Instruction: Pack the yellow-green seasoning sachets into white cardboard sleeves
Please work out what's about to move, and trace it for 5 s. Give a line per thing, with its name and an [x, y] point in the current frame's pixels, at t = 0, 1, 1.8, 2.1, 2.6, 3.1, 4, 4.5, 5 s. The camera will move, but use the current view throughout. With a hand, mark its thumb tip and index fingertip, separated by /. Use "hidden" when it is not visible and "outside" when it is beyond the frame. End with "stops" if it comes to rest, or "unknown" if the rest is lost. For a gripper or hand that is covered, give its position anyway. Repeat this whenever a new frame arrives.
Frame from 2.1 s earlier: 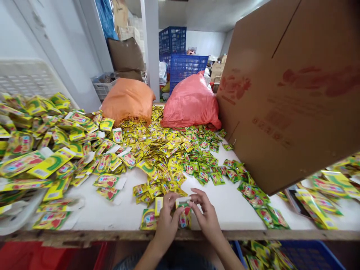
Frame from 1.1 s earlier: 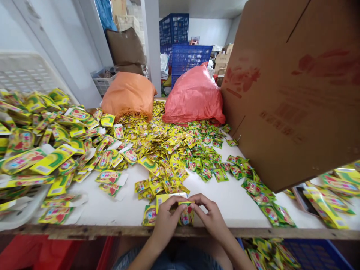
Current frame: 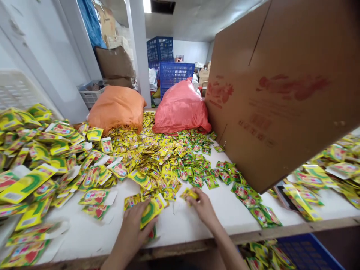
yellow-green cardboard sleeve: [152, 211] [174, 223] [172, 228] [171, 228] [171, 223] [173, 223] [172, 228] [172, 232] hidden
small bunch of yellow-green sachets: [189, 195] [189, 216] [177, 207] [171, 216] [171, 212] hidden hidden hidden hidden
left hand: [155, 218]/[152, 201] [182, 220]/[183, 210] [181, 226]/[177, 222] [181, 226]/[179, 227] [183, 225]/[182, 210] [184, 228]/[181, 206] [172, 219]/[175, 216] [172, 218]/[176, 218] [136, 184]/[145, 179]
right hand: [189, 195]/[190, 195] [189, 217]/[187, 204] [182, 200]/[173, 200] [179, 213]/[167, 215] [177, 211]/[174, 208] [175, 218]/[174, 220] [178, 219]/[174, 216] [175, 218]/[173, 217] [214, 223]/[213, 219]

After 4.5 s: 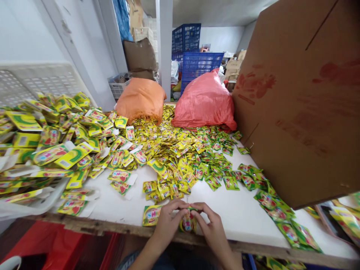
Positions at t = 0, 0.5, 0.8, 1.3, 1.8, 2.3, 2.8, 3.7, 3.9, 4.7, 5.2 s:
yellow-green cardboard sleeve: [157, 167] [156, 166] [144, 167] [145, 198] [154, 200] [186, 216] [182, 216] [177, 215] [183, 216] [193, 211] [191, 211]
small bunch of yellow-green sachets: hidden hidden hidden hidden [214, 178] [201, 192] [195, 215] [187, 219] [213, 204] [193, 200] [190, 200]
left hand: [189, 208]/[192, 208] [155, 171]/[163, 167] [147, 170]/[147, 164] [149, 187]/[146, 180] [162, 194]/[158, 186] [198, 209]/[193, 204] [193, 207]/[189, 199] [186, 206]/[183, 203] [196, 211]/[191, 206] [203, 217]/[198, 199] [196, 213]/[187, 191]
right hand: [192, 208]/[189, 207] [234, 223]/[233, 219] [177, 202]/[174, 204] [177, 192]/[171, 189] [214, 175]/[218, 178] [201, 194]/[206, 187] [195, 217]/[193, 206] [193, 227]/[187, 220] [208, 204]/[206, 205] [203, 204]/[199, 199] [200, 209]/[193, 198]

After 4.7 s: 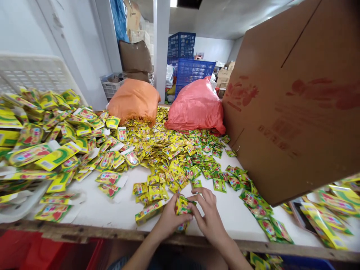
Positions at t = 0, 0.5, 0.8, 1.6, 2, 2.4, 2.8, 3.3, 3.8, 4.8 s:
yellow-green cardboard sleeve: [150, 212] [150, 212] [150, 212] [150, 212] [150, 212] [150, 212] [152, 212] [146, 208] [137, 203] [177, 218]
yellow-green cardboard sleeve: [183, 212] [181, 212] [180, 216] [180, 219] [181, 219] [181, 220] [252, 249] hidden hidden hidden
small bunch of yellow-green sachets: hidden hidden hidden hidden hidden hidden hidden hidden [196, 190] [183, 199]
left hand: [192, 218]/[188, 201] [185, 215]/[178, 194] [184, 214]/[174, 194] [180, 210]/[179, 206] [182, 211]/[184, 209] [183, 210]/[186, 211] [154, 223]/[159, 203] [145, 214]/[147, 198] [134, 196]/[136, 188] [182, 214]/[178, 214]
right hand: [192, 205]/[189, 201] [190, 210]/[183, 200] [187, 210]/[182, 209] [188, 210]/[185, 211] [187, 211]/[182, 209] [185, 210]/[182, 210] [236, 228]/[234, 222] [159, 196]/[156, 186] [201, 192]/[196, 189] [187, 199]/[182, 197]

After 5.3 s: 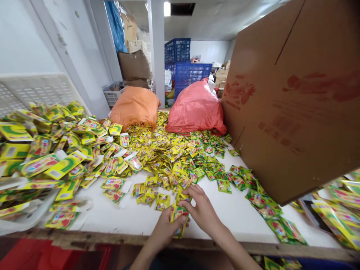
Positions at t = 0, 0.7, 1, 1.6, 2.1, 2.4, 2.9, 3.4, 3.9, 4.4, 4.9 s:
yellow-green cardboard sleeve: [179, 221] [180, 219] [178, 215] [175, 220] [174, 221] [226, 233] hidden hidden hidden hidden hidden
yellow-green cardboard sleeve: [114, 184] [114, 184] [114, 184] [114, 184] [114, 184] [114, 184] [114, 187] [133, 190] [116, 195] [176, 215] [176, 216]
yellow-green cardboard sleeve: [115, 196] [115, 196] [115, 196] [115, 196] [115, 196] [115, 196] [115, 196] [144, 198] [137, 197] stops
small bunch of yellow-green sachets: hidden hidden hidden hidden hidden hidden [183, 183] [191, 178] [193, 183] [183, 193] [180, 201]
left hand: [187, 216]/[185, 213] [187, 213]/[186, 204] [181, 210]/[173, 195] [175, 210]/[177, 209] [175, 210]/[178, 209] [139, 193]/[146, 184] [116, 192]/[120, 178] [142, 193]/[135, 186] [126, 187]/[128, 186] [188, 213]/[187, 207] [185, 216]/[187, 205]
right hand: [182, 201]/[183, 199] [181, 213]/[182, 211] [189, 209]/[190, 202] [181, 210]/[177, 209] [178, 209]/[176, 209] [223, 226]/[223, 223] [183, 181]/[186, 181] [193, 180]/[193, 181] [195, 185]/[192, 180] [183, 195]/[180, 190] [183, 202]/[177, 196]

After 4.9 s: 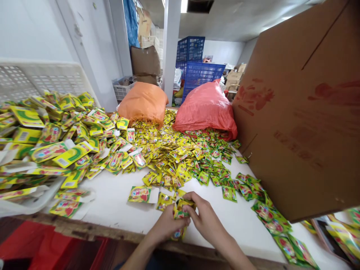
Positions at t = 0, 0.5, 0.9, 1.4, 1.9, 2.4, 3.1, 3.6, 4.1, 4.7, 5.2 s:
yellow-green cardboard sleeve: [180, 221] [178, 222] [175, 221] [175, 222] [199, 231] hidden hidden hidden hidden hidden hidden
yellow-green cardboard sleeve: [141, 195] [141, 195] [141, 195] [141, 195] [141, 195] [137, 196] [157, 217] [168, 219] [169, 219] [167, 218] [169, 222]
small bunch of yellow-green sachets: hidden hidden hidden hidden hidden [178, 195] [201, 182] [198, 191] [193, 217] [201, 193] [200, 206]
left hand: [189, 221]/[191, 209] [179, 212]/[174, 198] [176, 210]/[176, 200] [177, 207]/[179, 206] [162, 204]/[168, 199] [143, 199]/[138, 200] [165, 211]/[162, 209] [176, 213]/[174, 212] [178, 213]/[175, 211] [176, 212]/[173, 211] [179, 217]/[177, 213]
right hand: [188, 206]/[182, 199] [187, 213]/[187, 204] [184, 207]/[181, 200] [180, 209]/[179, 208] [208, 225]/[202, 223] [181, 190]/[184, 195] [203, 180]/[198, 179] [201, 186]/[200, 181] [194, 214]/[201, 215] [200, 194]/[202, 190] [196, 202]/[198, 201]

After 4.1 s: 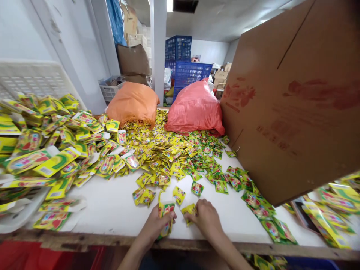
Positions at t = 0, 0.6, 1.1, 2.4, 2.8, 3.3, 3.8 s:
yellow-green cardboard sleeve: [165, 218] [163, 218] [165, 221] [163, 222] [165, 222] [170, 224] [171, 224]
small bunch of yellow-green sachets: [189, 214] [196, 189] [194, 202] [167, 201] [166, 211] hidden hidden
left hand: [174, 211]/[171, 210] [172, 210]/[169, 210] [175, 215]/[173, 211] [175, 224]/[173, 219] [174, 218]/[176, 206] [170, 218]/[172, 213] [171, 212]/[173, 211]
right hand: [190, 210]/[197, 210] [194, 191]/[197, 187] [191, 198]/[193, 198] [167, 200]/[167, 196] [170, 216]/[168, 209] [176, 212]/[175, 211] [178, 213]/[174, 210]

